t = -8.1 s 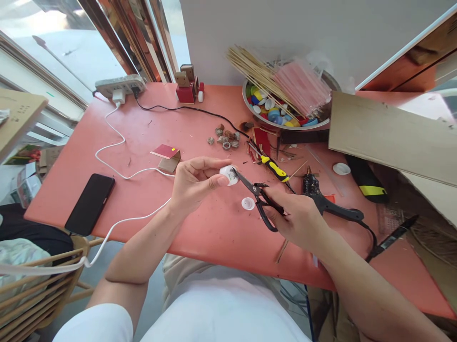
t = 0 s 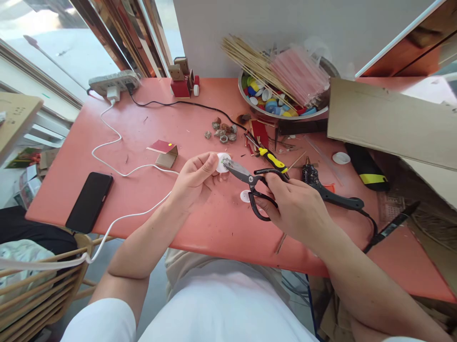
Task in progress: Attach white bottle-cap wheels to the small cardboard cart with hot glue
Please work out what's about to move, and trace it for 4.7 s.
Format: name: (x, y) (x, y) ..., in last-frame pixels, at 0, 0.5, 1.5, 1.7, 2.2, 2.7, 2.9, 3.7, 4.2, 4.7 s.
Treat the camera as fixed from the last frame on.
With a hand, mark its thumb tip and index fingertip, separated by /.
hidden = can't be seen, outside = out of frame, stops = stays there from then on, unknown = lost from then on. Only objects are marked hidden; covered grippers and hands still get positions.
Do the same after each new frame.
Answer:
black-handled scissors: (258, 185) (258, 184) (250, 180) (249, 179) (274, 175) (271, 186) (261, 189) (257, 181) (258, 186) (263, 202)
white bottle cap with printed top: (223, 162) (220, 160) hidden hidden hidden (231, 207) stops
plain white bottle cap: (245, 196) (245, 196) (245, 196) (246, 194) (249, 191) (223, 156) (221, 155) (223, 158) (225, 163) (224, 168)
left hand: (232, 143)/(219, 166) (230, 141)/(221, 162) (221, 207)/(225, 212) (233, 214)/(232, 207) (264, 199)/(256, 186) (224, 157)/(231, 147) (220, 151)/(229, 146) (230, 161)/(227, 150) (243, 174)/(229, 156) (233, 178)/(228, 157)
right hand: (253, 193)/(255, 187) (251, 191)/(254, 183) (250, 188)/(249, 183) (247, 189)/(248, 184) (246, 188)/(264, 183) (249, 198)/(251, 186) (255, 195)/(248, 187) (260, 186)/(255, 177) (257, 190)/(253, 186) (251, 200)/(234, 203)

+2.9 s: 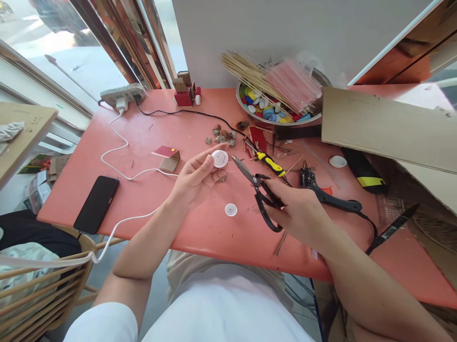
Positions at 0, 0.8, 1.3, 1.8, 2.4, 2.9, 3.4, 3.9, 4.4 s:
black-handled scissors: (260, 192) (255, 184) (257, 189) (261, 204) (272, 183) (263, 186) (263, 188) (262, 187) (258, 190)
plain white bottle cap: (220, 159) (222, 161) (224, 166) (221, 170) (218, 160) (224, 167) (223, 168) (221, 168) (219, 166)
left hand: (218, 154)/(228, 151) (227, 164)/(226, 154) (240, 176)/(228, 160) (230, 178)/(226, 160) (232, 175)/(214, 147) (236, 181)/(221, 154) (234, 182)/(219, 158) (221, 157)/(232, 162) (221, 160)/(228, 155)
right hand: (254, 197)/(247, 190) (258, 188)/(254, 180) (255, 192)/(253, 189) (248, 201)/(234, 205) (260, 196)/(263, 191) (256, 188)/(261, 179) (262, 193)/(262, 180) (259, 192)/(260, 185) (254, 193)/(251, 186)

